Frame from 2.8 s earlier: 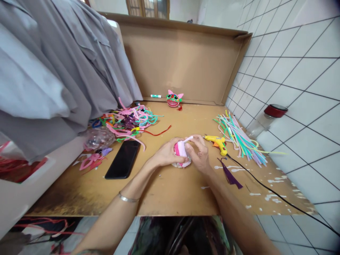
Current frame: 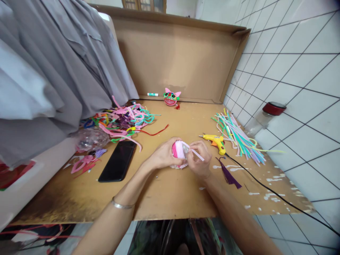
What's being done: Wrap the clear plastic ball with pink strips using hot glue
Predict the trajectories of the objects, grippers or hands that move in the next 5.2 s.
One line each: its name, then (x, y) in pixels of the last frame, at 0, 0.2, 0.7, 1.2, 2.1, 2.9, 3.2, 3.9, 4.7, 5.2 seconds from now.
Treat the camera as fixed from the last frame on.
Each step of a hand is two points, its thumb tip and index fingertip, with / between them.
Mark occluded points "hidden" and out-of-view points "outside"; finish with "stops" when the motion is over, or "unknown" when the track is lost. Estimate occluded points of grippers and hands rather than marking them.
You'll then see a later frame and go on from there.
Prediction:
light pink pipe cleaner strip: (194, 152) (194, 152) (189, 151) (192, 148) (193, 159) (194, 161) (190, 160) (182, 137) stops
yellow hot glue gun: (216, 142) (216, 142) (216, 142) (216, 142) (216, 142) (216, 142) (216, 142) (214, 140) (205, 132) (202, 133)
right hand: (191, 150)/(190, 152) (191, 150)/(189, 152) (190, 152)/(187, 150) (187, 149)/(186, 145) (188, 152)/(185, 152) (187, 153)/(184, 153) (187, 154)/(182, 152) (211, 142)/(222, 142) (204, 139)/(209, 133) (203, 140)/(206, 134)

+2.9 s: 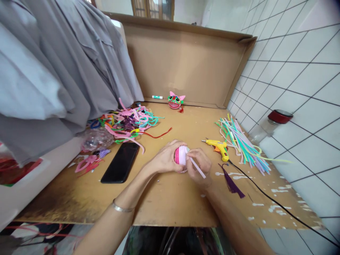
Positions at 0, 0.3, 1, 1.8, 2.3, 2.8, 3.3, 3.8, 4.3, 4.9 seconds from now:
light pink pipe cleaner strip: (197, 166) (192, 166) (185, 141) (183, 141) (183, 143) stops
yellow hot glue gun: (219, 147) (219, 147) (218, 145) (209, 137) (205, 139) stops
right hand: (190, 158)/(187, 158) (190, 159)/(185, 157) (214, 147)/(225, 148) (208, 144)/(213, 139) (206, 145)/(210, 140) stops

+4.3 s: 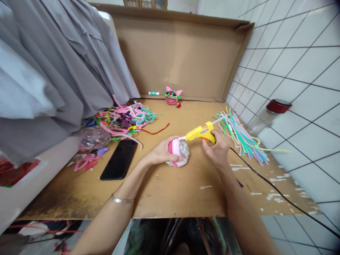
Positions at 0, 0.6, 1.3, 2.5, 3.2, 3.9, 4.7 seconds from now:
light pink pipe cleaner strip: (181, 138) (181, 139) (182, 138) (193, 147) (191, 155) (189, 156) (188, 158)
yellow hot glue gun: (203, 132) (203, 132) (217, 136) (218, 139) stops
right hand: (205, 140)/(207, 133) (204, 139)/(208, 134) (216, 139)/(223, 138) (188, 146)/(181, 144) (187, 152)/(182, 150) (184, 153)/(180, 152) (182, 154)/(178, 154)

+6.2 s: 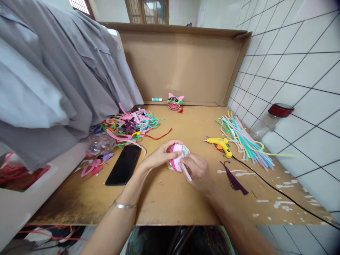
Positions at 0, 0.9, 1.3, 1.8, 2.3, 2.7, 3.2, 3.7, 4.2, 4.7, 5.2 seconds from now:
light pink pipe cleaner strip: (185, 171) (184, 179) (183, 182) (183, 183) (183, 183) (183, 183) (183, 182) (184, 181) (184, 179) stops
right hand: (182, 164)/(180, 166) (191, 156)/(185, 150) (188, 153)/(183, 147) (185, 158)/(178, 151) (187, 154)/(181, 146) (185, 159)/(175, 152) (187, 152)/(181, 145) (189, 156)/(180, 149) (188, 155)/(181, 148) (189, 154)/(180, 148) (192, 146)/(187, 142)

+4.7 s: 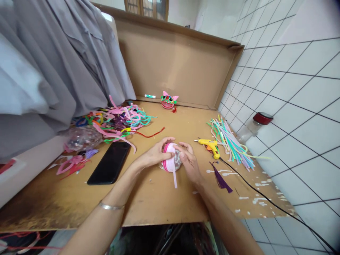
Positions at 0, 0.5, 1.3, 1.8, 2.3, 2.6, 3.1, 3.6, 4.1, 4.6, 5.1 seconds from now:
right hand: (181, 153)/(173, 147) (185, 145)/(180, 141) (183, 151)/(173, 147) (184, 145)/(175, 144) (182, 150)/(172, 149) (188, 146)/(179, 143) (181, 148)/(174, 145) (184, 149)/(174, 147) (180, 151)/(173, 149) (183, 150)/(175, 147) (181, 151)/(172, 150)

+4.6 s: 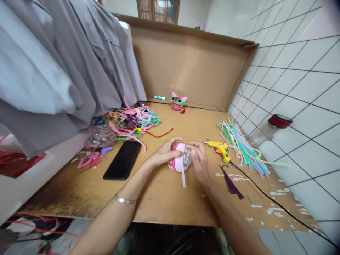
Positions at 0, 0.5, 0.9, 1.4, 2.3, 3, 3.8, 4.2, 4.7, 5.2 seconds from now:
right hand: (193, 152)/(184, 148) (190, 153)/(181, 151) (190, 151)/(182, 145) (189, 152)/(180, 145) (194, 150)/(184, 145) (192, 151)/(183, 147) (193, 149)/(184, 146) (191, 149)/(183, 148) (190, 150)/(186, 148) (185, 154)/(183, 151)

